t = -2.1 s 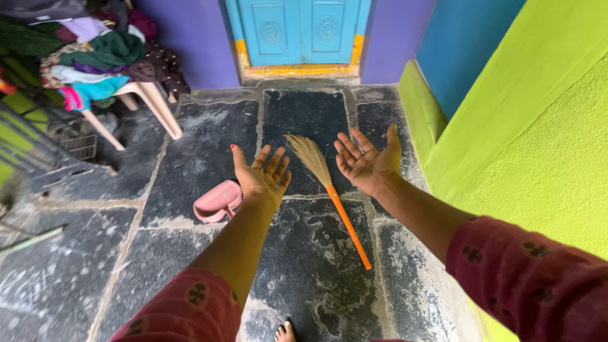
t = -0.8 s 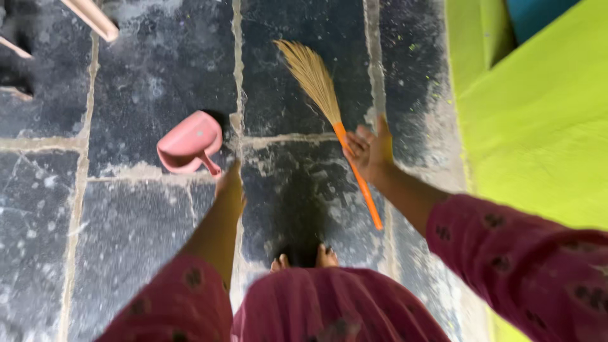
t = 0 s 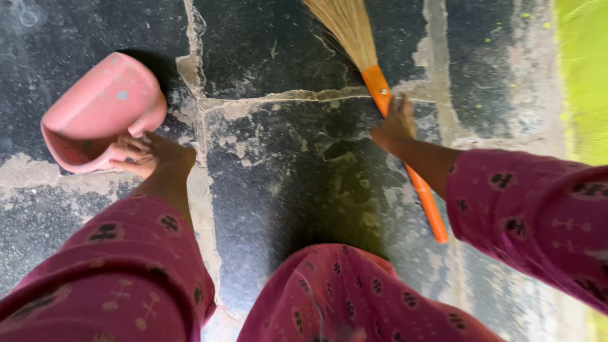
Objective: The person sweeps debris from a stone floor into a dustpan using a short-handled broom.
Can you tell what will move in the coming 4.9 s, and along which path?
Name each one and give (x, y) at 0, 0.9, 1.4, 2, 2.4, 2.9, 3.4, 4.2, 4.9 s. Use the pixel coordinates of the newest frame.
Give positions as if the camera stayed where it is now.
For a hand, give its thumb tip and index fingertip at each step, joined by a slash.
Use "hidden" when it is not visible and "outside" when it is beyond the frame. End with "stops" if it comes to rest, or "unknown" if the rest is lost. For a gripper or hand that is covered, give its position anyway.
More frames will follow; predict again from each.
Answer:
pink plastic dustpan: (105, 111) (230, 153) (214, 147) (151, 71) outside outside outside outside outside
grass broom with orange handle: (376, 84) (369, 96) (349, 89) outside outside outside outside outside outside
left hand: (186, 154)/(140, 133) (243, 189)/(211, 175) (203, 197)/(171, 176) (73, 130)/(35, 98) outside outside outside outside unknown
right hand: (372, 130)/(396, 94) (389, 176)/(402, 149) (373, 178)/(386, 177) (276, 11)/(292, 13) outside outside outside outside outside

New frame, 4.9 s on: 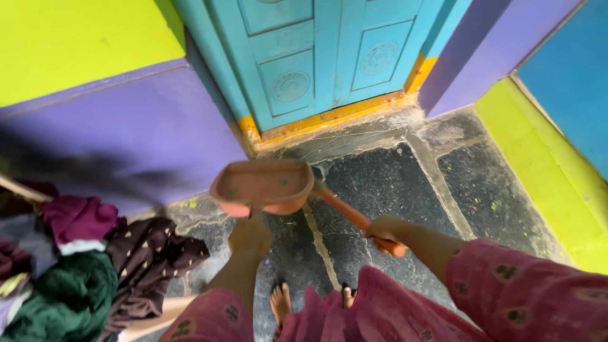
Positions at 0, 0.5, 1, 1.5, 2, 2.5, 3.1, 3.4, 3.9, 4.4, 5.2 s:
pink plastic dustpan: (262, 186) (274, 127) (247, 113) (196, 138) (182, 140) (203, 140) (212, 139) (206, 139) (217, 140) (225, 142) (214, 147)
grass broom with orange handle: (328, 196) (315, 170) (341, 172) (279, 173) (321, 165) (293, 173) (263, 174) (312, 177) (335, 148) (315, 165) (308, 182)
left hand: (258, 228)/(251, 196) (261, 171)/(267, 140) (233, 162)/(237, 128) (190, 187)/(189, 151) (177, 192)/(176, 155) (191, 188)/(194, 156) (202, 186)/(202, 155) (195, 185)/(198, 152) (205, 186)/(210, 159) (211, 188)/(213, 159) (202, 194)/(204, 164)
right hand: (364, 234)/(372, 239) (339, 231)/(341, 226) (361, 211)/(366, 221) (319, 214)/(329, 213) (336, 202)/(342, 217) (318, 209)/(327, 218) (300, 222)/(306, 224) (330, 217)/(333, 225) (334, 213)/(345, 220) (341, 221)/(348, 225) (339, 230)/(341, 237)

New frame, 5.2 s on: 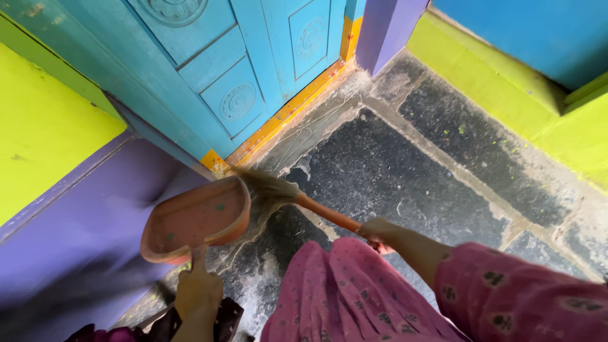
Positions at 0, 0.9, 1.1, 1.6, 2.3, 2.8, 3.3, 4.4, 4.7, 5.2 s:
pink plastic dustpan: (196, 219) (202, 208) (201, 208) (190, 216) (188, 214) (192, 214) (187, 219) (260, 91) (259, 79) (247, 88)
grass broom with orange handle: (305, 200) (296, 198) (299, 212) (424, 184) (323, 169) (269, 190) (348, 150) (293, 178) (320, 172) (317, 160)
left hand: (210, 276)/(195, 243) (213, 261)/(202, 227) (215, 263)/(202, 226) (208, 260)/(196, 226) (201, 267)/(189, 234) (205, 265)/(193, 234) (200, 269)/(193, 234) (253, 158)/(239, 127) (249, 152)/(232, 122) (239, 161)/(223, 130)
right hand: (358, 233)/(364, 238) (367, 247)/(372, 234) (364, 246)/(368, 238) (423, 242)/(429, 241) (359, 206)/(359, 202) (330, 231)/(330, 225) (364, 196)/(367, 195) (357, 218)/(356, 205) (371, 212)/(369, 207) (367, 216)/(368, 208)

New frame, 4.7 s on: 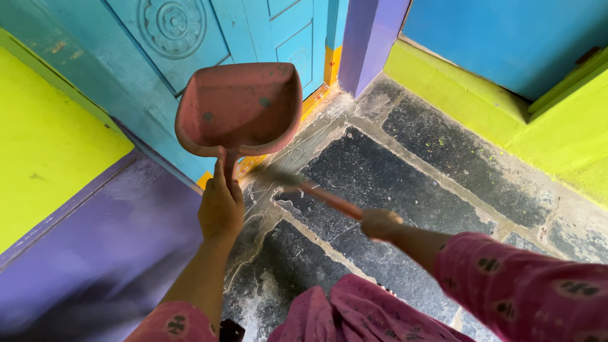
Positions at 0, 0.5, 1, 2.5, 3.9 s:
pink plastic dustpan: (238, 111) (228, 120) (225, 120) (249, 133) (226, 108)
grass broom with orange handle: (312, 190) (307, 180) (381, 183) (310, 166) (329, 168)
left hand: (236, 181)/(217, 155) (227, 191)/(209, 163) (225, 192)/(206, 163) (246, 200)/(228, 171) (231, 181)/(209, 152)
right hand: (366, 225)/(364, 220) (361, 230)/(362, 221) (413, 221)/(415, 223) (366, 203)/(368, 198) (373, 215)/(376, 213)

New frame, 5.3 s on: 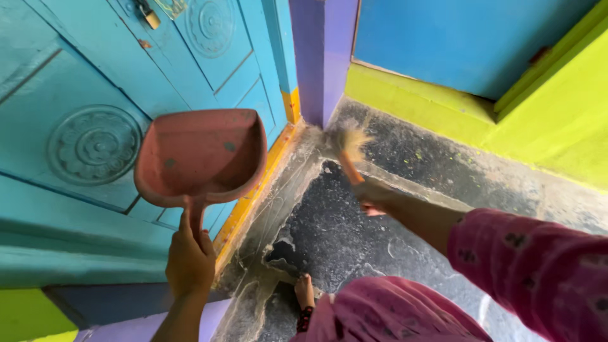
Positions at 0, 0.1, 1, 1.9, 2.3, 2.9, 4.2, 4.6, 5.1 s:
pink plastic dustpan: (200, 158) (202, 154) (226, 144) (237, 137) (255, 132) (253, 134) (274, 142) stops
grass broom with orange handle: (349, 167) (325, 155) (360, 167) (377, 154) (366, 196) (358, 161) (431, 209) (396, 184) (448, 216)
left hand: (203, 234)/(183, 205) (207, 227)/(187, 197) (218, 217)/(203, 186) (231, 211)/(218, 179) (244, 203)/(231, 174) (246, 202)/(235, 172) (261, 208)/(253, 183) stops
right hand: (355, 200)/(356, 205) (339, 198)/(339, 204) (358, 199)/(360, 204) (384, 222)/(390, 234) (401, 240)/(405, 244) (399, 231)/(405, 224) (456, 261)/(459, 270) (432, 262)/(434, 259) (465, 264)/(468, 275)

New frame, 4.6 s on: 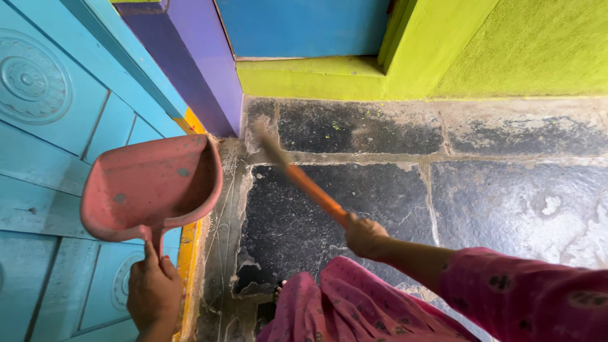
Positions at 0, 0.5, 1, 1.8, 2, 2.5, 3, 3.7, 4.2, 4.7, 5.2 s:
pink plastic dustpan: (152, 188) (149, 188) (156, 179) (183, 164) (183, 162) (182, 171) (195, 167) (171, 178) (222, 130) (195, 52) (203, 66)
grass broom with orange handle: (295, 173) (356, 179) (271, 195) (260, 196) (278, 182) (264, 186) (283, 193) (258, 142) (302, 114) (307, 113) (280, 170)
left hand: (168, 258)/(146, 237) (166, 259)/(144, 238) (169, 250)/(148, 229) (187, 237)/(179, 215) (188, 236)/(179, 217) (191, 243)/(182, 224) (200, 236)/(193, 217) (195, 237)/(185, 223) (229, 204)/(195, 180) (217, 144)/(208, 139) (196, 150)/(223, 157)
right hand: (350, 228)/(354, 224) (383, 214)/(390, 222) (334, 223)/(337, 218) (310, 212)/(318, 215) (316, 203)/(322, 208) (327, 218)/(334, 213) (356, 220)/(360, 219) (347, 182)/(333, 184) (354, 182)/(356, 184) (353, 169)/(362, 181) (336, 223)/(344, 231)

